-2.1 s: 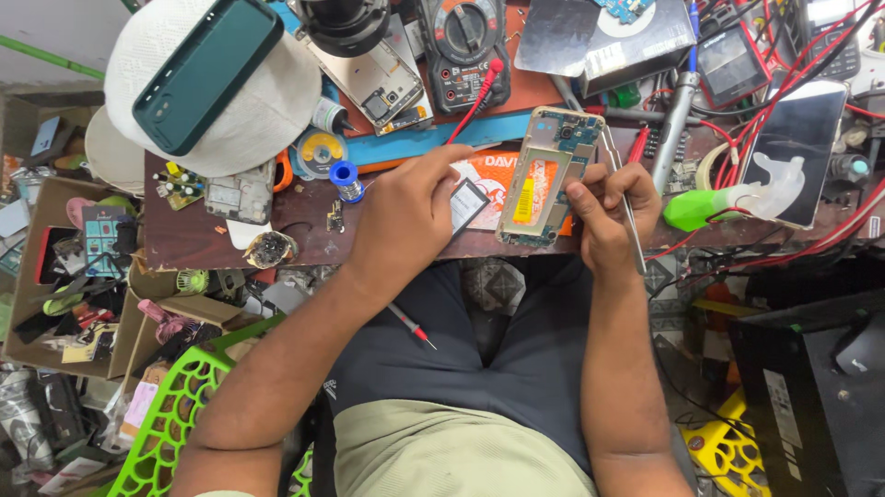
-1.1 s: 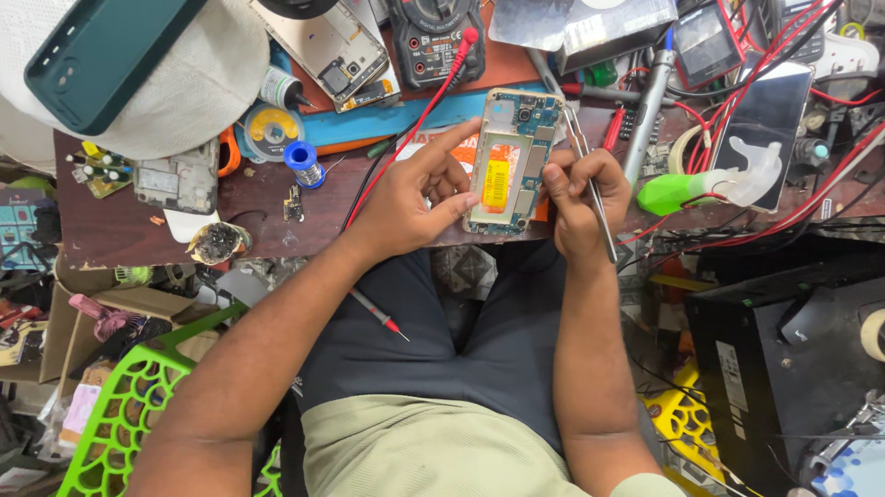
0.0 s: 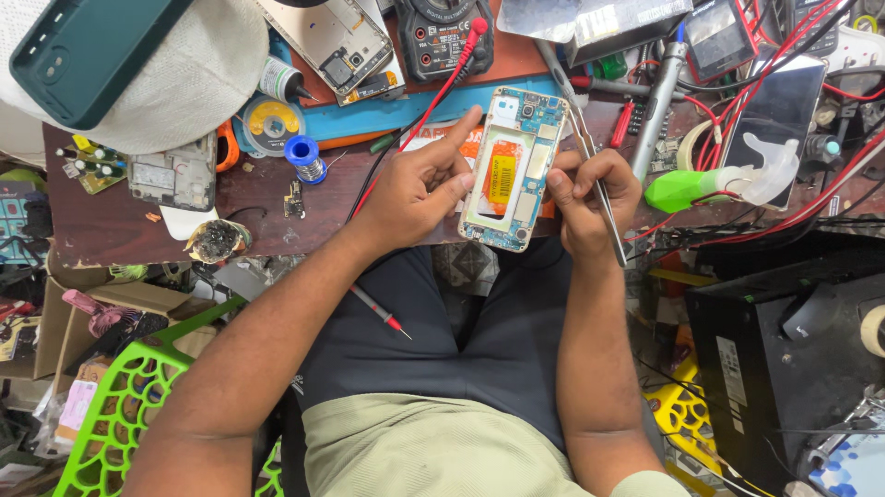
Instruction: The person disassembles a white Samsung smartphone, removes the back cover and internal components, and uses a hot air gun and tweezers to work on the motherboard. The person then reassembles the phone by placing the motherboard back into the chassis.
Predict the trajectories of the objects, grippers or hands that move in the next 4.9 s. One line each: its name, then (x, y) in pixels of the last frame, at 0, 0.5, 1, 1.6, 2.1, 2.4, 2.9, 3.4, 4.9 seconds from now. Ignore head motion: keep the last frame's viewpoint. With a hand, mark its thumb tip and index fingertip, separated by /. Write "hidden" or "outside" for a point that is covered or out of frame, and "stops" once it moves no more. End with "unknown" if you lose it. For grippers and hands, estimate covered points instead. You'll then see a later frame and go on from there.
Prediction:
metal tweezers: (599, 189) (592, 179) (588, 181) stops
left hand: (468, 184)/(474, 110) (467, 178)/(460, 94) (467, 190)/(454, 92) (462, 195)/(462, 105) stops
right hand: (551, 174)/(581, 187) (548, 166)/(574, 178) (541, 166)/(567, 181) (537, 169)/(560, 184) stops

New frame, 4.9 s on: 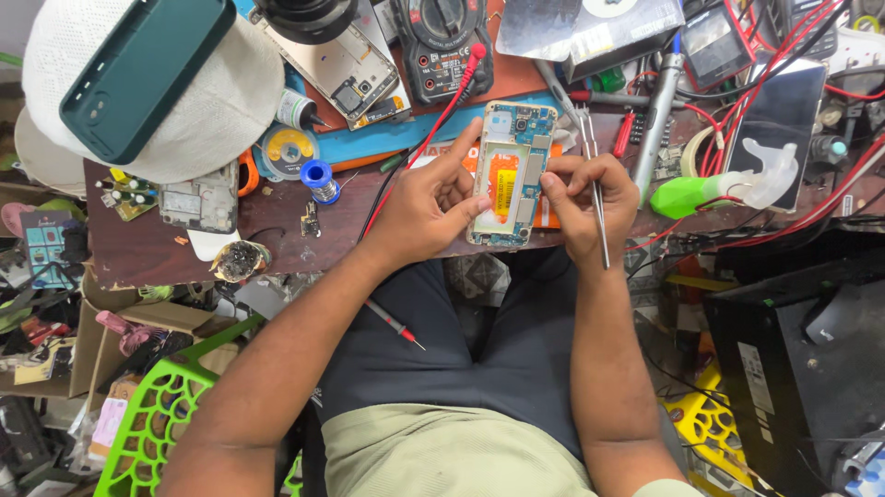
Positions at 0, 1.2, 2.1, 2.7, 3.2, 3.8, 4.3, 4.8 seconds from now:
gold phone chassis with circuit board: (512, 174) (507, 175) (505, 181) (497, 188) (499, 185) stops
metal tweezers: (596, 191) (651, 29) (660, 192) (658, 158) (641, 142) (662, 184) (598, 178) (598, 183)
loose blue motherboard: hidden hidden (569, 169) (558, 132) (561, 140) (585, 197) (531, 176) (527, 177)
left hand: (484, 207)/(477, 123) (482, 204)/(479, 119) (481, 173)/(483, 181) (460, 158)/(469, 173) (457, 154)/(471, 176) (485, 192)/(490, 143) (485, 187)/(483, 157) (483, 190)/(484, 160)
right hand: (550, 178)/(574, 187) outside (612, 189)/(641, 176) (641, 157)/(631, 106) (599, 166)/(624, 131) (605, 157)/(639, 114) (548, 164)/(577, 121) (544, 163)/(580, 128)

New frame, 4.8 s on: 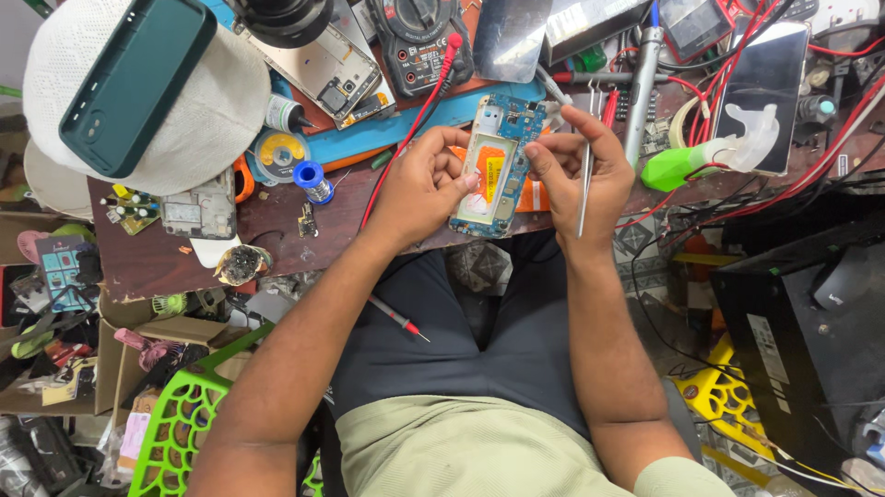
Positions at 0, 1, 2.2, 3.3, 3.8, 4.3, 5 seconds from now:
metal tweezers: (586, 163) (592, 162) (590, 164) (593, 166) (562, 162) (572, 161) (605, 158)
loose blue motherboard: (516, 163) (515, 165) (516, 169) (514, 171) (513, 162) (518, 161) (558, 152)
right hand: (532, 148)/(564, 109) (531, 153)/(567, 117) (532, 154)/(564, 123) (544, 159)/(575, 136) (494, 170)/(544, 162) (506, 167)/(554, 160) (553, 145)/(590, 148)

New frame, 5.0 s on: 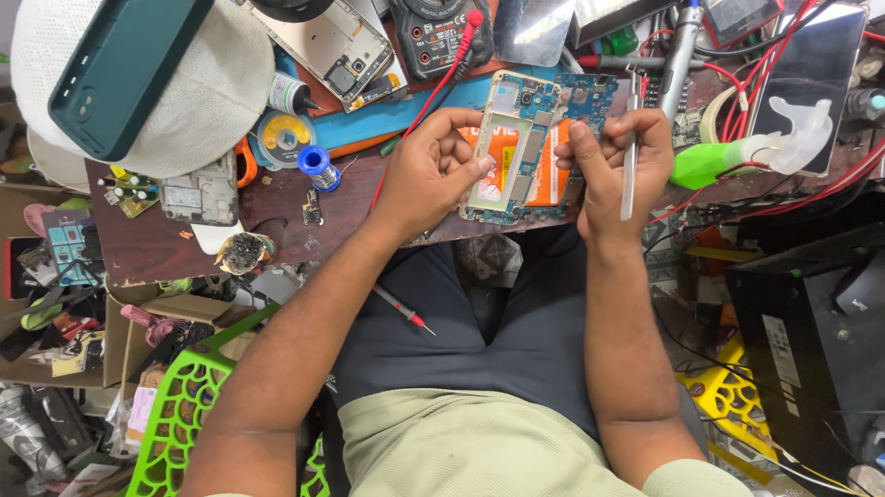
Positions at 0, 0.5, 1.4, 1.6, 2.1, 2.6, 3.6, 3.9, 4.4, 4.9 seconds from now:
gold phone chassis with circuit board: (512, 148) (511, 146) (496, 148) (435, 141) (401, 144) (399, 144) (402, 146) (406, 146) (410, 144) (454, 135)
metal tweezers: (631, 146) (628, 153) (625, 158) (623, 157) (627, 156) (662, 149) (651, 143) (644, 140) (643, 146) (636, 142)
loose blue motherboard: (581, 138) (577, 137) (612, 131) (610, 129) (606, 149) (639, 153) (626, 155) (629, 143) (593, 149) (598, 124)
left hand: (488, 162)/(484, 125) (488, 161)/(487, 123) (469, 158)/(479, 96) (448, 154)/(471, 91) (427, 139)/(465, 100) (427, 136)/(467, 102) (426, 140)/(469, 105) (431, 137)/(470, 108) (430, 136)/(472, 108) (454, 116)/(474, 101)
right hand: (576, 130)/(615, 134) (565, 127)/(618, 126) (606, 121)/(622, 130) (603, 123)/(618, 136) (611, 128)/(626, 134) (658, 122)/(645, 103) (654, 128)/(635, 114) (625, 142)/(639, 132) (604, 133)/(639, 129) (589, 111)/(628, 110)

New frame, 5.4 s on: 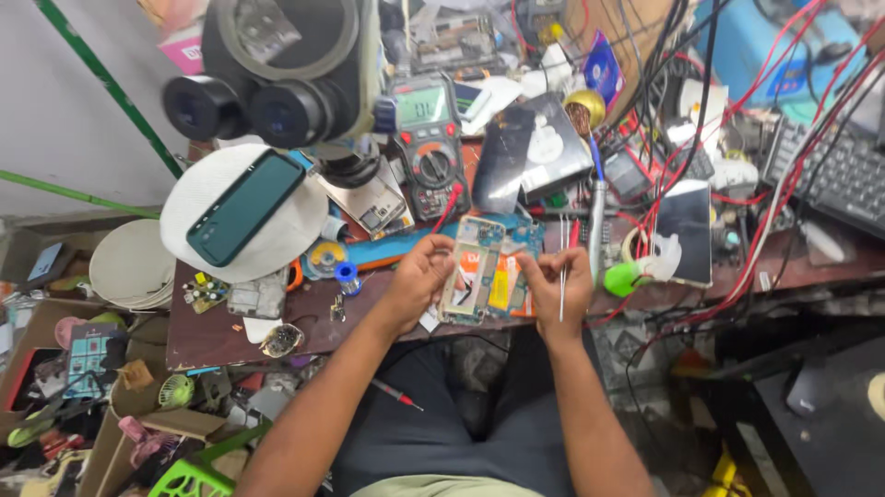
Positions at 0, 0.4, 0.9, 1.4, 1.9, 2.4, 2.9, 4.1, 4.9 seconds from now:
metal tweezers: (563, 272) (578, 211) (551, 193) (552, 276) (546, 283) (547, 287) (550, 286) (545, 283) (539, 281)
loose blue motherboard: (516, 260) (549, 152) (525, 131) (515, 185) stops
left hand: (451, 258)/(457, 249) (449, 256)/(457, 248) (458, 250)/(465, 242) (459, 266)/(459, 253) (457, 270)/(453, 246) (457, 268)/(460, 244) (460, 269)/(468, 252) (456, 264)/(463, 249) (451, 287)/(464, 249)
right hand: (521, 252)/(555, 258) (541, 174)/(574, 183) (522, 142)/(546, 154) (531, 263)/(537, 272) (507, 286)/(536, 289) (498, 296)/(536, 292) (515, 287)/(540, 290) (517, 293)/(537, 289) (508, 293)/(529, 290)

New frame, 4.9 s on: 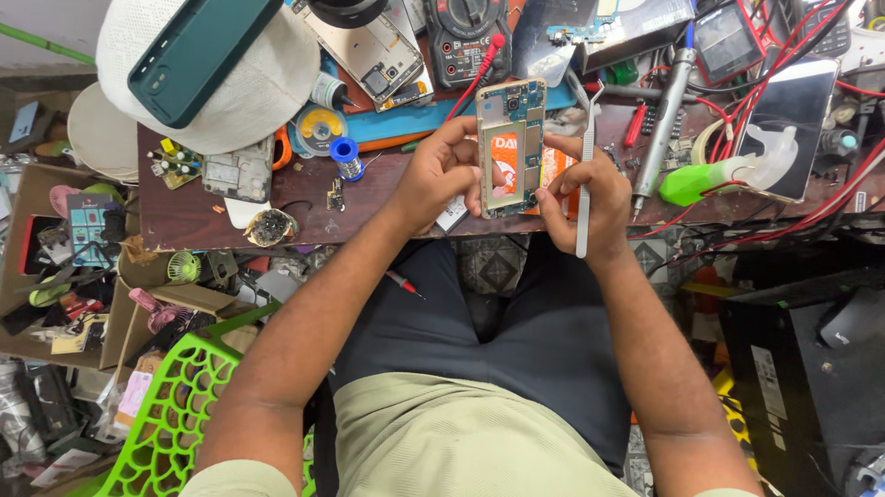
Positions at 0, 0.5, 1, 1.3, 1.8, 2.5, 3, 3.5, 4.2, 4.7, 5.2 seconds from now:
gold phone chassis with circuit board: (510, 148) (509, 147) (508, 147) (511, 154) (513, 171) (488, 170) (473, 165) (508, 189) (543, 141) (521, 159) (484, 176)
metal tweezers: (585, 175) (585, 176) (585, 177) (589, 174) (590, 186) (588, 194) (577, 175) (603, 173) (639, 164) (593, 183) (561, 209)
black and white phone battery: (451, 213) (451, 213) (451, 213) (451, 213) (451, 213) hidden hidden hidden (442, 202) (384, 96) (394, 47)
left hand: (474, 174)/(494, 127) (479, 166)/(494, 129) (479, 165)/(495, 130) (479, 170)/(500, 137) (496, 177)/(506, 127) (471, 173)/(484, 107) (472, 163)/(480, 94) (487, 185)/(500, 136) (429, 222)/(448, 150) (384, 136)/(369, 79) (385, 94)/(375, 42)
right hand: (544, 187)/(571, 185) (543, 187)/(571, 187) (542, 187)/(570, 187) (539, 174)/(575, 180) (590, 186)/(576, 177) (568, 162)/(565, 166) (543, 168)/(569, 164) (549, 165)/(587, 159) (593, 137)/(633, 135) (558, 164)/(590, 162) (522, 182)/(551, 188)

